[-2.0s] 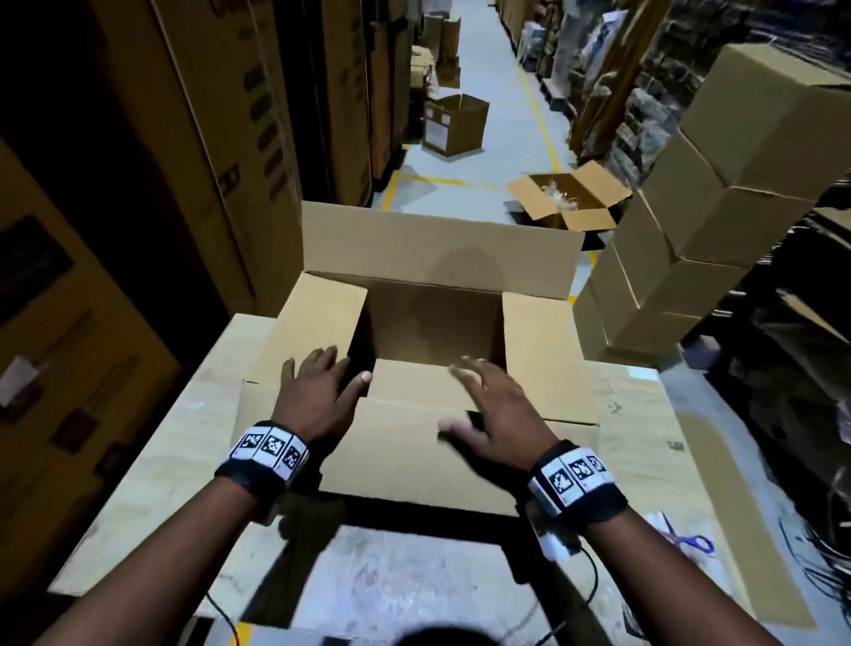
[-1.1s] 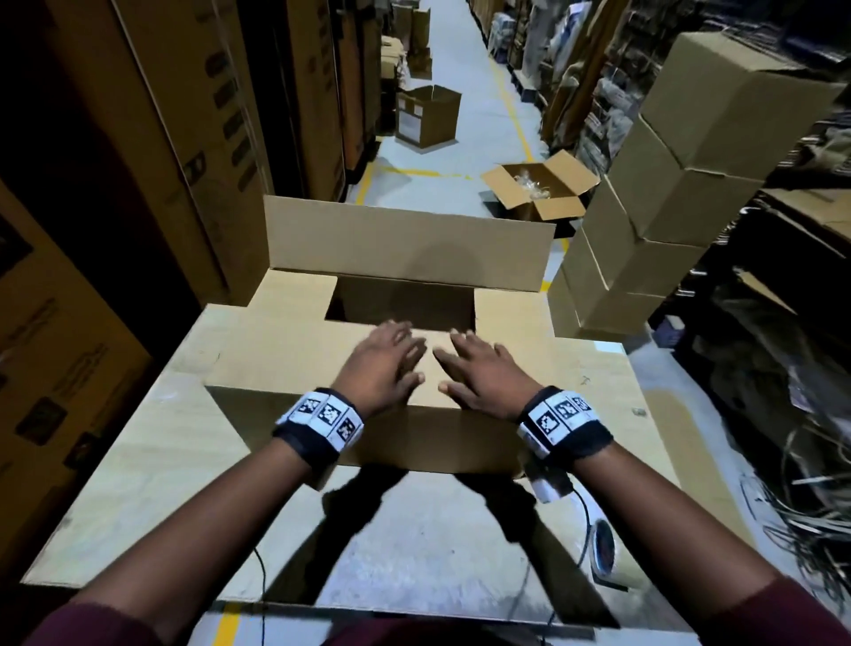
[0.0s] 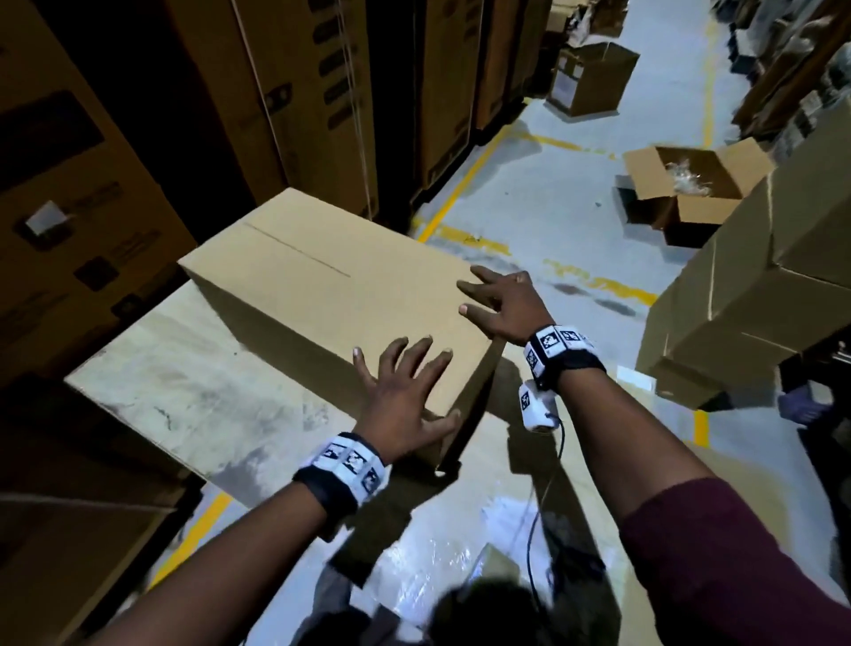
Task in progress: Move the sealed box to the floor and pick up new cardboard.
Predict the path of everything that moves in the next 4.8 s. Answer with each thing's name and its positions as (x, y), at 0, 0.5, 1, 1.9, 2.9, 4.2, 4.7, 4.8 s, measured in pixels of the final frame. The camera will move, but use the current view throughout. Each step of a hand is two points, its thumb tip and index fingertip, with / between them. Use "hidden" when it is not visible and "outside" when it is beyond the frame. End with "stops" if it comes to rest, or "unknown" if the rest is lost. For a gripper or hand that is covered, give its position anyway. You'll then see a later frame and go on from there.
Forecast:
brown cardboard box: (348, 306) (396, 297) (464, 298) outside (635, 342) (577, 293) stops
cardboard box with torn patch: (738, 513) (738, 513) (738, 513) (738, 513) (738, 513) (718, 521) (678, 501) (673, 495)
left hand: (459, 416)/(448, 356) (329, 400)/(366, 349) (435, 378)/(437, 323) outside (603, 362)/(619, 352) (646, 452)/(649, 465) (643, 456)/(638, 463) (644, 453)/(629, 463)
right hand: (460, 308)/(458, 287) (431, 402)/(451, 343) (506, 393)/(526, 323) outside (649, 388)/(643, 361) (642, 472)/(662, 477) (691, 474)/(687, 480) (690, 471)/(686, 474)

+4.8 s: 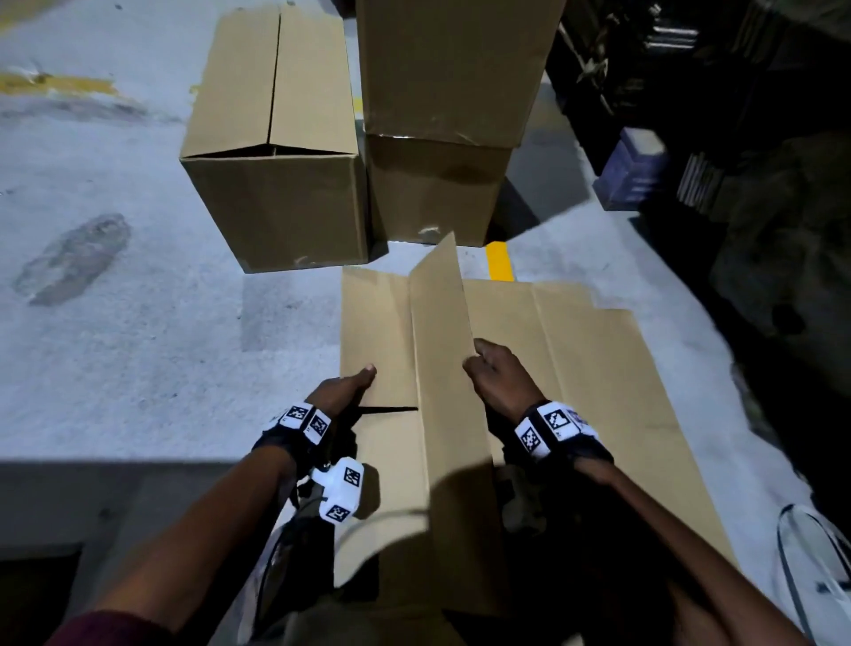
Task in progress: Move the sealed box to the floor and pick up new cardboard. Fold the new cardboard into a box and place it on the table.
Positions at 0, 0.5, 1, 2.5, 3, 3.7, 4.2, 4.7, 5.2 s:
left hand: (380, 363)/(367, 399) (223, 162)/(152, 237) unknown
right hand: (469, 361)/(469, 372) (681, 144)/(680, 39) unknown

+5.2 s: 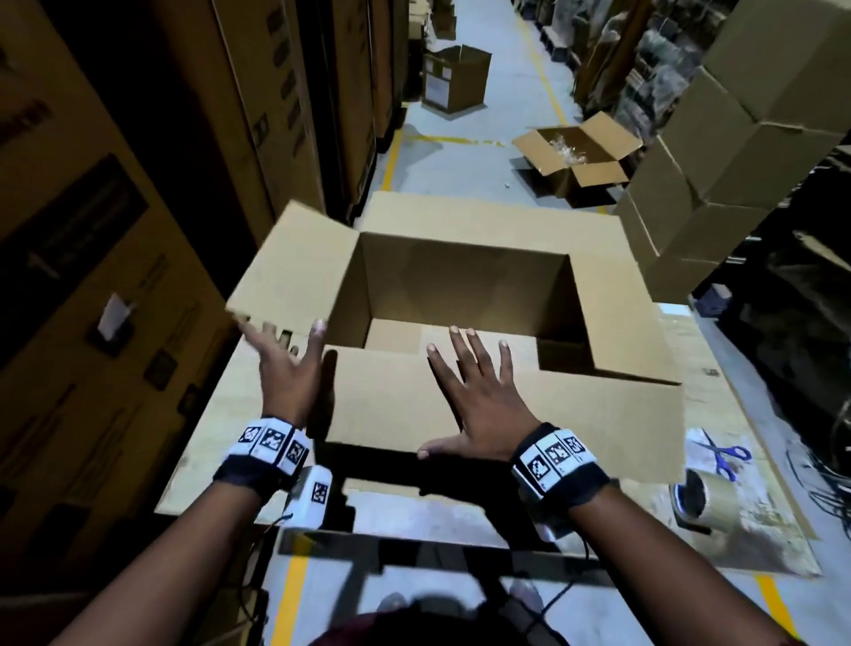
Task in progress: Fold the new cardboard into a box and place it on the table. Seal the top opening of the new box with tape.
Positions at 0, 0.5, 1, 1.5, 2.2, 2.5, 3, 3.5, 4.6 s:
cardboard box with torn patch: (465, 340) (485, 333) (486, 347) (490, 333) (490, 346) (480, 343) (466, 346) (493, 356) (493, 356)
roll of packing tape: (705, 501) (705, 501) (705, 501) (705, 501) (705, 501) (705, 501) (705, 501) (705, 501) outside
left hand: (320, 325)/(235, 317) (408, 402)/(409, 367) (450, 348)/(460, 299) (566, 352)/(549, 316) (580, 332)/(578, 326) (585, 317)/(557, 259) (583, 321)/(554, 268) (755, 376)/(740, 346) (783, 412)/(777, 413)
right hand: (418, 454)/(434, 347) (471, 438)/(452, 390) (455, 366)/(467, 322) (623, 263)/(644, 248) (633, 326)/(604, 311) (625, 346)/(622, 305) (623, 343)/(622, 309) (726, 428)/(754, 414) outside

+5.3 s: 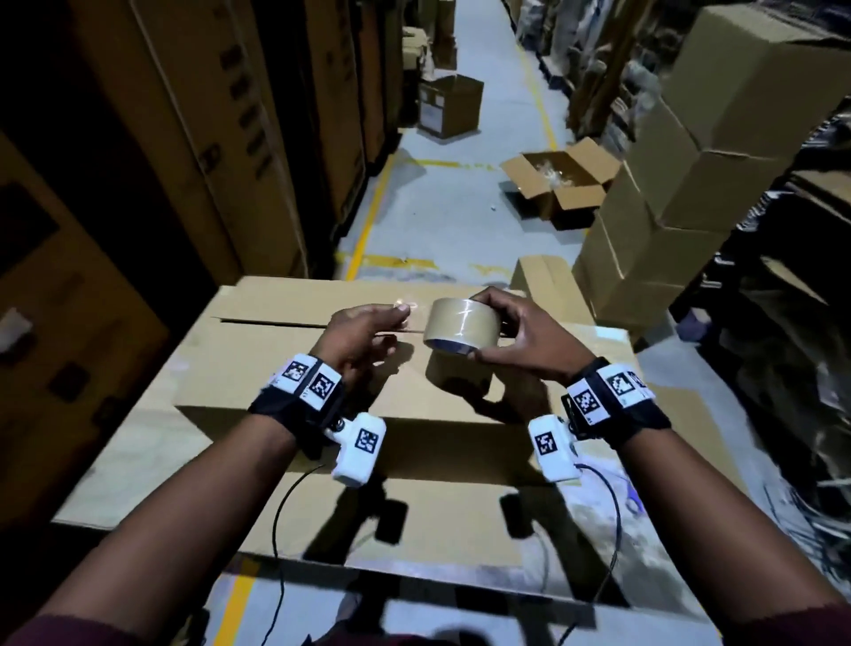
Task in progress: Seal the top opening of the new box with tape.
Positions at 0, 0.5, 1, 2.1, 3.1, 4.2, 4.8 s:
roll of packing tape: (461, 326) (255, 316) (281, 318) (271, 318) (269, 318) (493, 315) (572, 336)
left hand: (410, 310)/(406, 314) (204, 305)/(197, 317) (205, 328)/(206, 338) (223, 341)/(212, 337) (282, 359)/(266, 296) (320, 335)/(319, 294) (321, 340)/(319, 295)
right hand: (471, 357)/(470, 317) (246, 328)/(256, 306) (248, 298)/(287, 304) (249, 302)/(274, 314) (261, 300)/(293, 309) (478, 287)/(512, 307) (541, 323)/(574, 328)

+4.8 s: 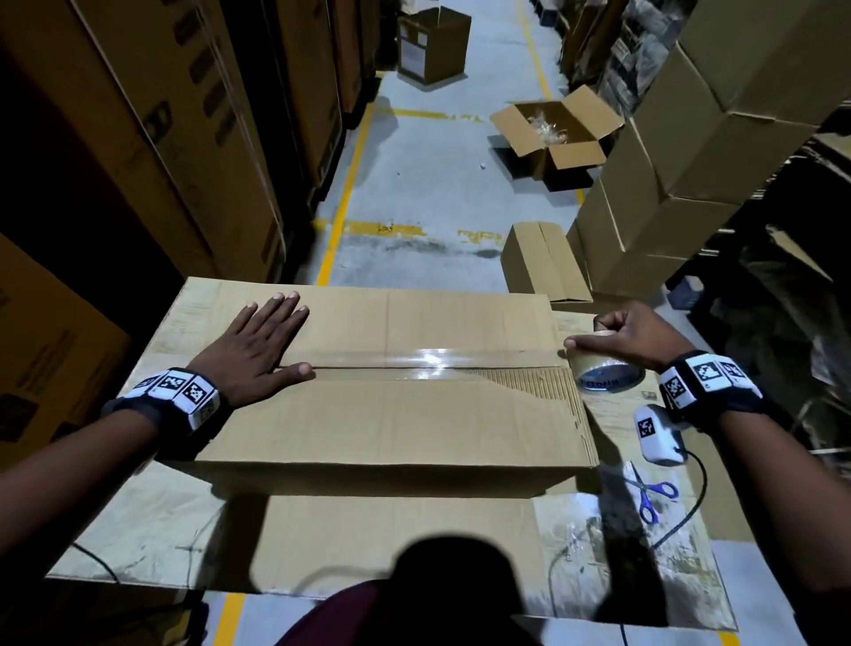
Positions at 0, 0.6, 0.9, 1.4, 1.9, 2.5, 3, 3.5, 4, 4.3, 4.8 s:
cardboard box with torn patch: (392, 386) (392, 394) (389, 391) (409, 409) (447, 418) (444, 397) (443, 404) (474, 399) stops
roll of packing tape: (605, 362) (595, 384) (595, 388) (590, 387) (592, 386) (594, 385) (587, 392) (588, 400) (598, 393) (639, 377) (654, 365)
blue-handled scissors: (649, 494) (649, 494) (649, 494) (649, 494) (649, 494) hidden hidden hidden (643, 493) (635, 478) (616, 417)
left hand: (309, 367)/(302, 308) (308, 368)/(304, 311) (310, 364)/(304, 306) (463, 410)/(419, 352) (577, 414)/(517, 350) (556, 350)/(533, 290) (564, 359)/(532, 295) (577, 369)/(585, 341) (580, 393)/(575, 378) (612, 376)/(617, 363) (628, 363)/(636, 351)
right hand: (567, 344)/(606, 349) (567, 332)/(601, 366) (576, 332)/(590, 376) (585, 341)/(574, 368) (591, 343)/(578, 367) (604, 355)/(583, 360) (571, 376)/(575, 375) (630, 442)/(634, 434) (653, 512)/(658, 492) (635, 480)/(638, 487) (609, 413)/(592, 399)

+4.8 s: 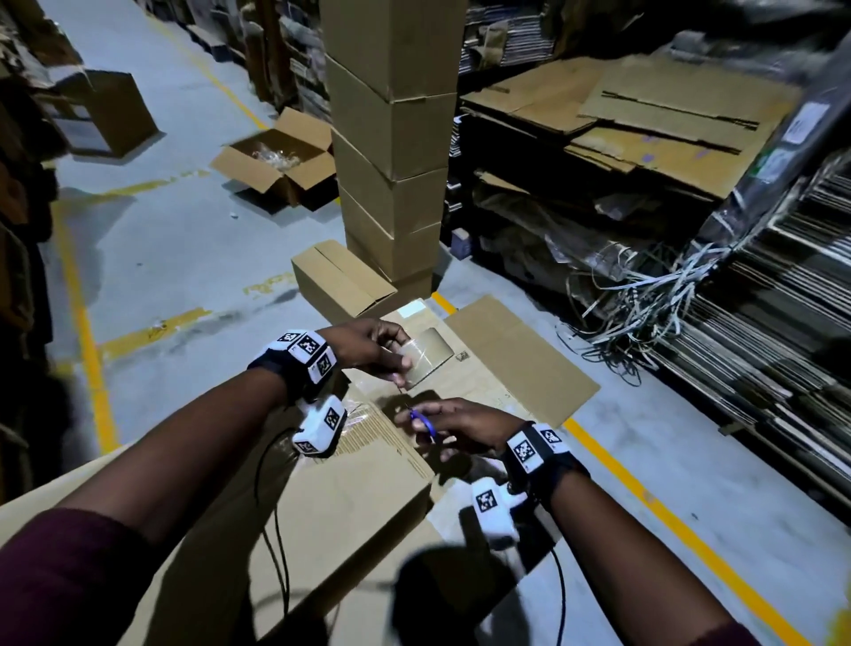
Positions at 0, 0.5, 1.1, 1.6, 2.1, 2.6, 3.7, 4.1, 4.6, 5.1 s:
roll of packing tape: (424, 356) (425, 355) (417, 330) (365, 317) (359, 319) (355, 317) (361, 322) (367, 324) (376, 329) (415, 375)
blue-handled scissors: (422, 421) (417, 405) (461, 425) hidden hidden hidden (471, 419) stops
left hand: (406, 365)/(407, 351) (408, 369)/(410, 353) (406, 348)/(404, 335) (354, 337)/(353, 324) (357, 336)/(353, 327) (353, 338)/(350, 328) (360, 340)/(355, 333) (362, 344)/(357, 334) (368, 350)/(362, 339) (377, 376)/(400, 355)
right hand: (414, 421)/(397, 416) (424, 412)/(407, 407) (460, 438)/(473, 433) (415, 397)/(423, 402) (362, 400)/(377, 406) (376, 393)/(381, 407) (366, 417)/(361, 383) (373, 419)/(363, 412) (382, 442)/(370, 417) (428, 410)/(423, 361)

